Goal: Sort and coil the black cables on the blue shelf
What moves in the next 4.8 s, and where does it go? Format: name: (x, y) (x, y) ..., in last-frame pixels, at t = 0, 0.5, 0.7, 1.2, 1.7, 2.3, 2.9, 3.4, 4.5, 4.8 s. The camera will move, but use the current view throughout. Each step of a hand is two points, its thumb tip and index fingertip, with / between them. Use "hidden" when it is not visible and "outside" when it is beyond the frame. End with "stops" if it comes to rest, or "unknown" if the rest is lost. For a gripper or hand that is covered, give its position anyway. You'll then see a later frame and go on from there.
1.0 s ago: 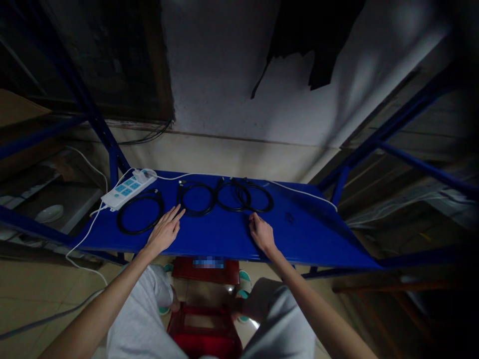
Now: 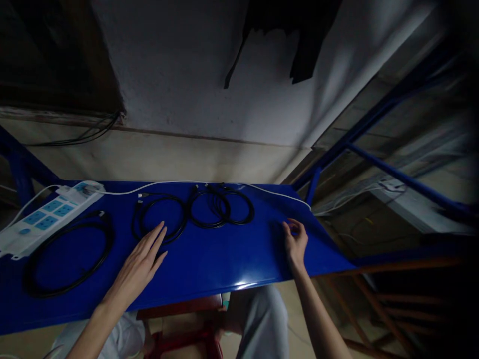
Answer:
coiled black cable: (162, 219) (162, 219) (159, 229) (160, 228) (158, 228) (157, 229) (156, 228) (155, 232) (155, 240) (157, 231)
small black twist tie: hidden hidden hidden hidden hidden hidden (315, 234) (200, 240) (198, 218) (194, 221)
left hand: (164, 253)/(167, 229) (165, 250)/(170, 246) (157, 255)/(169, 251) (171, 253)/(173, 245) (168, 252)/(171, 247) (169, 253)/(171, 245) (171, 252)/(170, 246) (168, 253)/(167, 253) (163, 263)/(160, 249) (164, 255)/(172, 247)
right hand: (286, 223)/(289, 220) (275, 222)/(276, 226) (274, 224)/(274, 228) (278, 221)/(275, 223) (271, 222)/(269, 223) (273, 225)/(267, 224) (316, 237)/(307, 230) (207, 246)/(198, 242) (203, 218)/(198, 215) (196, 217)/(192, 221)

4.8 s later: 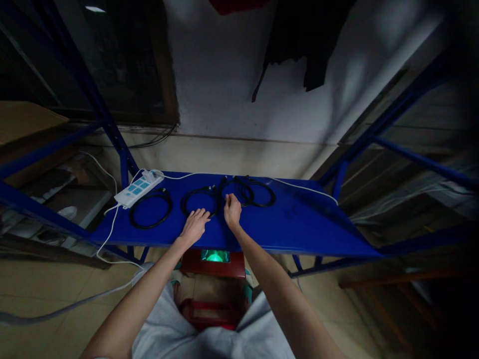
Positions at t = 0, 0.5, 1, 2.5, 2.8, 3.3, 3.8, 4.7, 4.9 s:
small black twist tie: (226, 198) (207, 201) (204, 202) (203, 211) (199, 210) (201, 213) (204, 212) (208, 211) (208, 210)
left hand: (205, 219)/(210, 216) (206, 216)/(207, 215) (210, 217)/(207, 215) (200, 216)/(195, 218) (196, 213)/(194, 216) (198, 215)/(195, 217) (196, 218)/(200, 214) (207, 213)/(208, 213) (207, 213)/(209, 214)
right hand: (228, 195)/(225, 200) (210, 200)/(205, 201) (204, 202)/(205, 202) (209, 220)/(204, 214) (203, 214)/(203, 213) (207, 213)/(207, 215) (211, 212)/(206, 213) (212, 211)/(207, 211) (213, 211)/(208, 208)

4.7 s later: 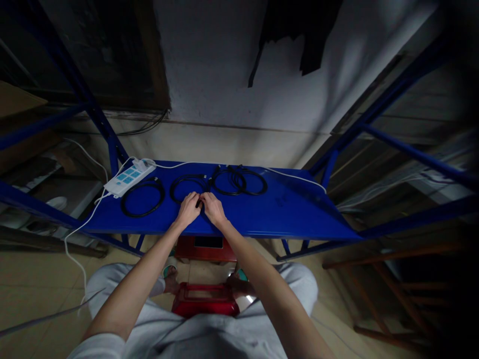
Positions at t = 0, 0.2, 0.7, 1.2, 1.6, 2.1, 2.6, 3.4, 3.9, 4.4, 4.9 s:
right hand: (205, 200)/(200, 199) (206, 200)/(201, 196) (203, 197)/(204, 192) (203, 197)/(205, 193) (203, 198)/(201, 198) (202, 197)/(201, 197) (202, 200)/(199, 197) (199, 200)/(199, 198) (204, 198)/(204, 194) (206, 196)/(208, 191) (205, 198)/(208, 192)

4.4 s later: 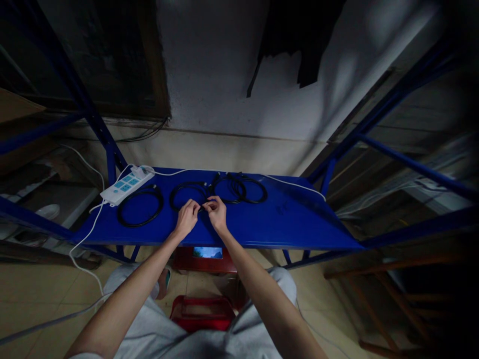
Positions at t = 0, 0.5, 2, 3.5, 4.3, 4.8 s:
right hand: (205, 205)/(208, 200) (205, 206)/(207, 201) (203, 207)/(200, 208) stops

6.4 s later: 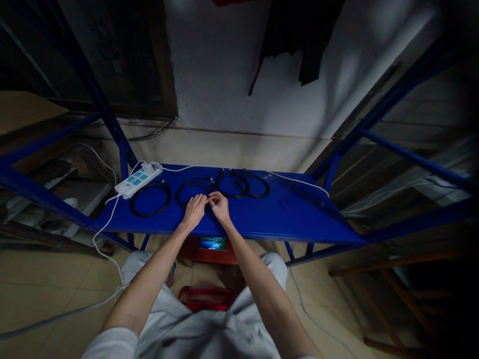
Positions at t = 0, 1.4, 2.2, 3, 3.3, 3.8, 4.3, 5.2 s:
right hand: (210, 200)/(209, 197) (204, 203)/(203, 204) (205, 203)/(205, 205) (205, 200)/(204, 202) (206, 200)/(204, 203) (207, 200)/(205, 203) (210, 200)/(207, 202) (221, 194)/(216, 196)

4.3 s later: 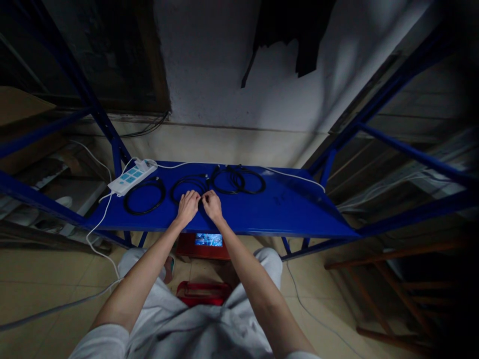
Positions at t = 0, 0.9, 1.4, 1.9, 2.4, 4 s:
coiled black cable: (189, 191) (190, 189) (189, 190) (190, 192) (197, 200) (199, 198)
left hand: (199, 197)/(200, 200) (199, 199)/(201, 197) (181, 198)/(186, 193) (196, 211)/(199, 206) (206, 213)/(202, 212) (202, 213)/(202, 213)
right hand: (204, 196)/(202, 199) (215, 190)/(211, 192) (207, 196)/(207, 191) (203, 197)/(203, 199) (215, 190)/(219, 183) (288, 199)/(286, 200)

